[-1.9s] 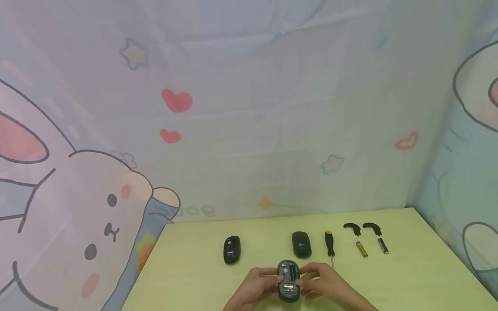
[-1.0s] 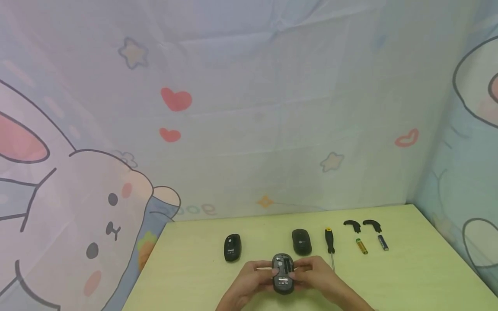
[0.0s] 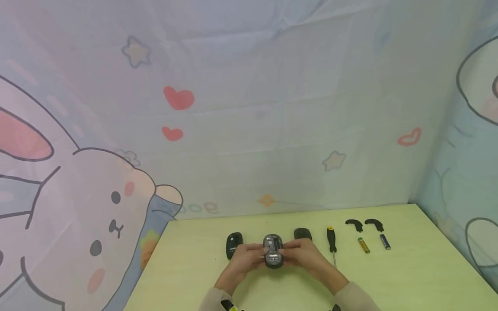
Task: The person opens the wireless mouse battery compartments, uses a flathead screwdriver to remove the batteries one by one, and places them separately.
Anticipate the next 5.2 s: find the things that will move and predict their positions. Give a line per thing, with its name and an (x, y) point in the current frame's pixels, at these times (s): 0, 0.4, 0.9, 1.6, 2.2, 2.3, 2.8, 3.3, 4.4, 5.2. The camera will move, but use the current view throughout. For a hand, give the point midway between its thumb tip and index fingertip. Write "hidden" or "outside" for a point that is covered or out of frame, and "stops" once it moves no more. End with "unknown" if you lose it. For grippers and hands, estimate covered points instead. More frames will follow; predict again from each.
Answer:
dark gray wireless mouse: (273, 251) (271, 248) (269, 244) (268, 243) (267, 244) (268, 244) (268, 244) hidden (266, 242) (266, 242)
left hand: (265, 243) (263, 239) (262, 236) (260, 235) (259, 236) (259, 236) (258, 231) (275, 234) (294, 239) (298, 242)
right hand: (277, 244) (274, 241) (273, 238) (271, 237) (270, 237) (271, 238) (274, 238) (282, 233) (307, 237) (303, 239)

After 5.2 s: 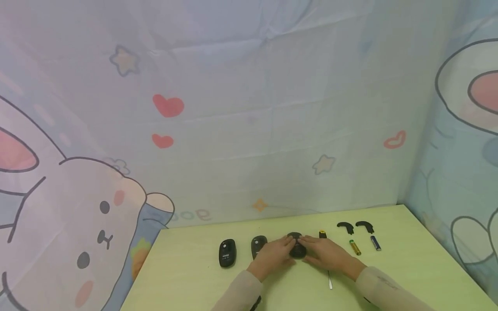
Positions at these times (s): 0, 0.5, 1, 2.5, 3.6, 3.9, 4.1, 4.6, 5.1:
dark gray wireless mouse: (296, 245) (296, 245) (297, 245) (292, 248) (289, 271) (287, 276) (287, 276) (290, 279) (292, 281)
left hand: (291, 246) (290, 243) (291, 244) (284, 238) (280, 260) (277, 264) (277, 264) (281, 268) (283, 269)
right hand: (296, 243) (295, 243) (295, 243) (289, 234) (287, 255) (285, 260) (284, 260) (287, 264) (289, 264)

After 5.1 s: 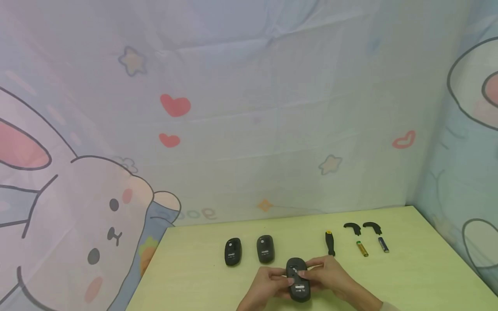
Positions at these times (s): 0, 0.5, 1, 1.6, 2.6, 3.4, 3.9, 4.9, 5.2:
dark gray wireless mouse: (298, 281) (298, 281) (300, 285) (300, 284) (298, 286) (299, 288) stops
black curved battery cover: (298, 263) (298, 263) (300, 256) (305, 243) (342, 224) (367, 218) (379, 218) (389, 222) (391, 222)
left hand: (289, 269) (289, 271) (290, 274) (290, 272) (289, 275) (289, 277) stops
right hand: (295, 264) (294, 260) (296, 253) (303, 241) (340, 222) (363, 217) (375, 217) unknown

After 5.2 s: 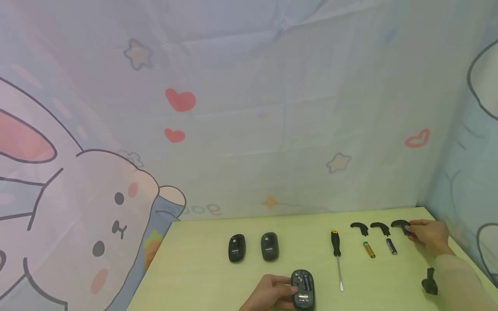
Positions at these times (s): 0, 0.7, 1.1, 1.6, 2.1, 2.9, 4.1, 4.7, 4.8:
right hand: (397, 222) (397, 222) (391, 217) (373, 216) (353, 217) (335, 226) (324, 237) (326, 240) (328, 241)

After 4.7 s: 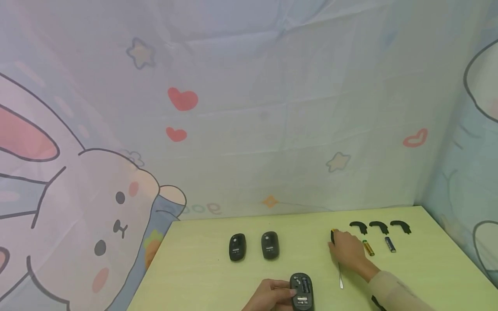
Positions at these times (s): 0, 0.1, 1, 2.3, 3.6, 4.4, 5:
dark gray wireless mouse: (301, 293) (302, 294) (301, 292) (303, 286) (304, 283) stops
black and yellow screwdriver: (335, 247) (336, 247) (335, 235) (324, 218) (317, 248) (314, 251) (317, 244)
dark blue battery: (306, 287) (306, 287) (306, 285) (308, 279) (309, 277) stops
left hand: (293, 283) (293, 283) (293, 281) (294, 274) (295, 270) stops
right hand: (326, 238) (328, 239) (326, 221) (316, 208) (308, 242) (304, 245) (307, 237)

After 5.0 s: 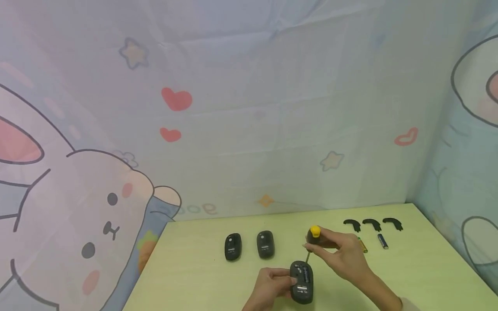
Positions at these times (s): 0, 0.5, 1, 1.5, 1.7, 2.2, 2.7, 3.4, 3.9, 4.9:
dark gray wireless mouse: (302, 282) (302, 284) (304, 289) (306, 290) (306, 290) (306, 290) (300, 293) stops
black and yellow screwdriver: (311, 242) (309, 238) (313, 228) (316, 233) (314, 236) (317, 232) (325, 232) (331, 237) (332, 240) (335, 242)
dark blue battery: (307, 276) (307, 278) (309, 283) (311, 286) (312, 287) (311, 285) (306, 292) (304, 295) stops
left hand: (292, 270) (290, 271) (293, 274) (296, 275) (296, 275) (295, 276) (290, 279) (289, 285) stops
right hand: (302, 236) (300, 225) (305, 212) (306, 219) (305, 223) (308, 217) (316, 214) (323, 218) (324, 222) (325, 227)

